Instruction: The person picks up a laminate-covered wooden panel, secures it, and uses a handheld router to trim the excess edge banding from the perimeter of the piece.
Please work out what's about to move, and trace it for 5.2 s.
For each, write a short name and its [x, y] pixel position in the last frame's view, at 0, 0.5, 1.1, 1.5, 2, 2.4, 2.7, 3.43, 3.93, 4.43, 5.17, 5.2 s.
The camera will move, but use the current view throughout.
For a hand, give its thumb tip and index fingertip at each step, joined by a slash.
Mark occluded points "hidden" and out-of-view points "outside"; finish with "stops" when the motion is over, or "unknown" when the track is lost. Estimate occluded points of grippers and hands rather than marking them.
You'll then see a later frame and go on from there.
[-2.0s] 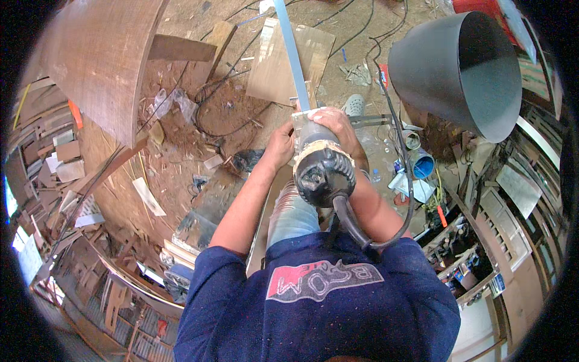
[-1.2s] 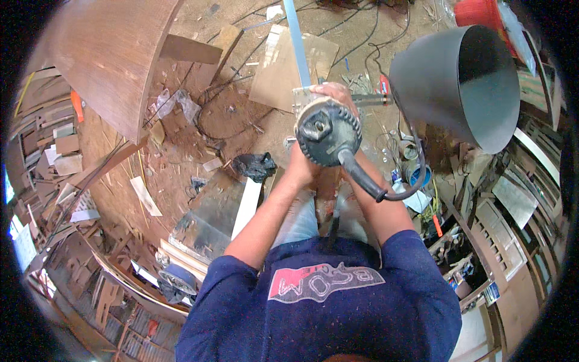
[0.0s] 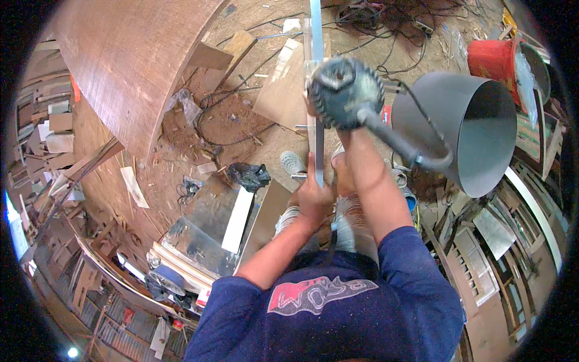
corded handheld trim router: [344, 93] [342, 3] outside outside outside outside outside outside outside outside outside outside
laminated wooden panel with blue-grey edging: [315, 101] [318, 96] [311, 100] [314, 87] [296, 69] [305, 28] [305, 30] [312, 13] [311, 39] [297, 47] [295, 59] [295, 59]
left hand: [327, 177]/[309, 154] [326, 182]/[314, 153] [316, 187]/[305, 160] [323, 188]/[310, 161] [304, 137]/[290, 135] [316, 14]/[300, 16] [316, 7]/[299, 7] outside [319, 18]/[302, 23] [322, 10]/[304, 10] [327, 18]/[309, 14] [327, 18]/[309, 15]
right hand: [315, 95]/[322, 74] [302, 8]/outside outside outside outside outside outside outside outside outside outside outside

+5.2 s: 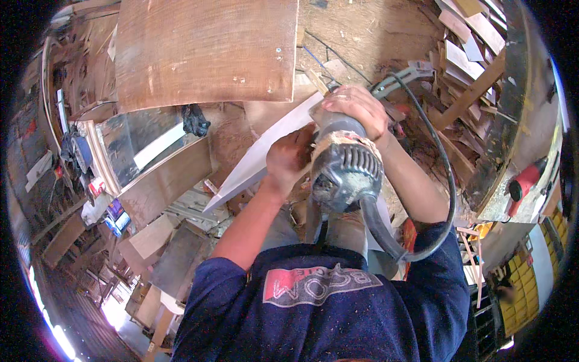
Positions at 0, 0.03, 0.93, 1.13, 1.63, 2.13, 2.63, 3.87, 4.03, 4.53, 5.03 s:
corded handheld trim router: [346, 159] [343, 156] [368, 196] [381, 198] [388, 201] [356, 184] [352, 175] [412, 199] [410, 205] [406, 212] [361, 185]
laminated wooden panel with blue-grey edging: [265, 152] [265, 152] [300, 133] [310, 132] [312, 133] [278, 142] [266, 152] [304, 137] [311, 131] [323, 123] [281, 144]
left hand: [319, 148]/[315, 130] [319, 147]/[314, 130] [316, 137]/[309, 122] [330, 134]/[331, 120] [326, 131]/[330, 114] [308, 149]/[310, 125] [312, 149]/[312, 125] [313, 139]/[310, 117] [322, 127]/[318, 108] [333, 123]/[334, 111] [311, 142]/[307, 125]
right hand: [329, 136]/[330, 106] [328, 135]/[328, 104] [357, 172]/[364, 146] [370, 173]/[377, 155] [379, 176]/[385, 159] [343, 159]/[345, 131] [338, 152]/[339, 121] [386, 186]/[407, 161] [385, 195]/[407, 172] [382, 202]/[404, 180] [351, 157]/[356, 134]

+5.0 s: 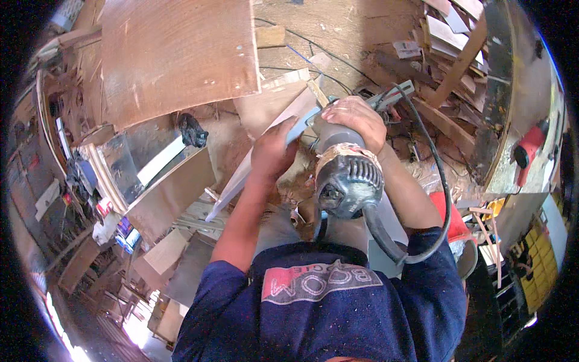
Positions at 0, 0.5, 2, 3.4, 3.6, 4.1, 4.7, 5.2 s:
corded handheld trim router: [346, 168] [343, 162] [409, 155] [288, 262] [270, 269] [236, 263] [205, 243] [205, 237]
laminated wooden panel with blue-grey edging: [267, 140] [249, 153] [281, 131] [267, 170] [260, 171] [233, 187] [233, 194] [241, 176]
left hand: [297, 135]/[291, 119] [299, 138]/[296, 115] [292, 129]/[284, 114] [239, 217]/[240, 206] [231, 208]/[233, 199] [213, 211]/[213, 199] [213, 207]/[221, 194] [207, 186]/[222, 189]
right hand: [332, 141]/[333, 117] [320, 134]/[316, 108] [373, 143]/[389, 108] [265, 249]/[289, 243] [250, 258]/[274, 252] [221, 251]/[235, 249] [207, 235]/[213, 236] [206, 223]/[215, 229]

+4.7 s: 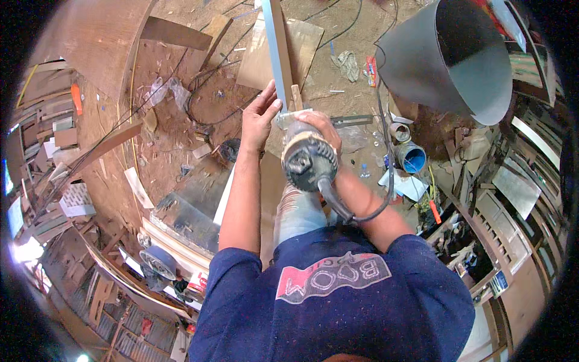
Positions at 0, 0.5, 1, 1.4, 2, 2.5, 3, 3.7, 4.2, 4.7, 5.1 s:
corded handheld trim router: [308, 154] [296, 134] [303, 81] [294, 83] [296, 60] [297, 22] [280, 21] outside outside outside outside
laminated wooden panel with blue-grey edging: [278, 59] [279, 58] [277, 37] [274, 32] [276, 27] [268, 3] [269, 4] [277, 13] [284, 20] [279, 15] [265, 14]
left hand: [278, 102]/[273, 83] [259, 105]/[280, 99] [283, 114]/[287, 100] [292, 94]/[294, 87] [300, 107]/[289, 85] [298, 73]/[280, 53] [303, 66]/[292, 55] [298, 67]/[280, 52] [305, 75]/[285, 61] [301, 68]/[283, 57] [276, 64]/[268, 62]
right hand: [299, 136]/[303, 119] [280, 115]/[292, 96] [277, 79]/[291, 52] [278, 70]/[283, 50] [277, 47]/[285, 28] [268, 27]/[273, 10] [261, 12]/outside outside outside outside outside

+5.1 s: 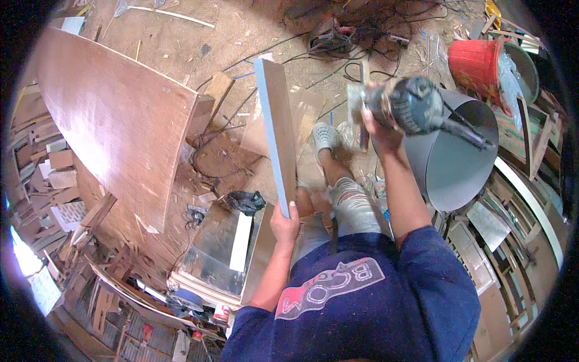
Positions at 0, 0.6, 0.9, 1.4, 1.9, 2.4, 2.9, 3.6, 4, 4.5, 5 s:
corded handheld trim router: [403, 105] [412, 147] [410, 143] [413, 139] [428, 148] [424, 154] [418, 210] [411, 206] [415, 210] [414, 202] [423, 207]
laminated wooden panel with blue-grey edging: [278, 134] [279, 141] [279, 139] [277, 135] [270, 136] [273, 155] [275, 197] [276, 206] [286, 187] [294, 189] [284, 86]
left hand: [291, 204]/[284, 195] [247, 70]/[240, 70] [247, 62]/[237, 71] [236, 74]/[229, 74] [257, 141]/[248, 140] [270, 182]/[260, 182] [281, 237]/[271, 236] [265, 224]/[261, 216] [283, 205]/[278, 201] [287, 222]/[278, 210] [277, 148]/[270, 142]
right hand: [360, 111]/[372, 85] [381, 162]/[392, 138] [388, 161]/[399, 139] [391, 158]/[398, 142] [445, 155]/[415, 145] [404, 171]/[407, 154] [383, 222]/[397, 211] [380, 223]/[392, 204] [387, 227]/[399, 207] [397, 217]/[401, 201] [409, 217]/[409, 199]

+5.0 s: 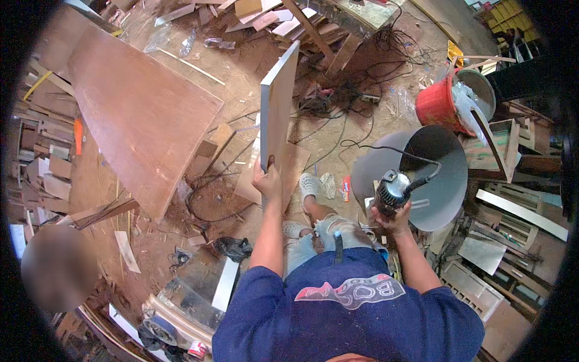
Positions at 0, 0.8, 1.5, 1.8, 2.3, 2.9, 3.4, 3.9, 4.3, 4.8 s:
corded handheld trim router: [392, 195] [357, 175] [350, 172] [354, 178] [351, 183] [328, 263] [295, 299] [289, 301] [291, 299] [293, 297]
laminated wooden panel with blue-grey edging: [279, 113] [255, 144] [252, 193] [263, 191] [270, 172] [276, 203] [280, 220] [281, 218] stops
left hand: [271, 159]/[266, 154] [238, 195]/[225, 187] [238, 256]/[231, 248] [257, 223]/[251, 219] [270, 198]/[265, 194] [274, 191]/[270, 180] [280, 244]/[277, 232] [283, 251]/[280, 235] [284, 251]/[282, 237] [279, 248]/[285, 237]
right hand: [381, 203]/[379, 193] [340, 192]/[347, 171] [335, 196]/[340, 178] [339, 202]/[345, 184] [345, 198]/[344, 174] [315, 258]/[320, 243] [293, 287]/[294, 280] [287, 288]/[290, 280] [288, 286]/[291, 278] [290, 283]/[294, 275]

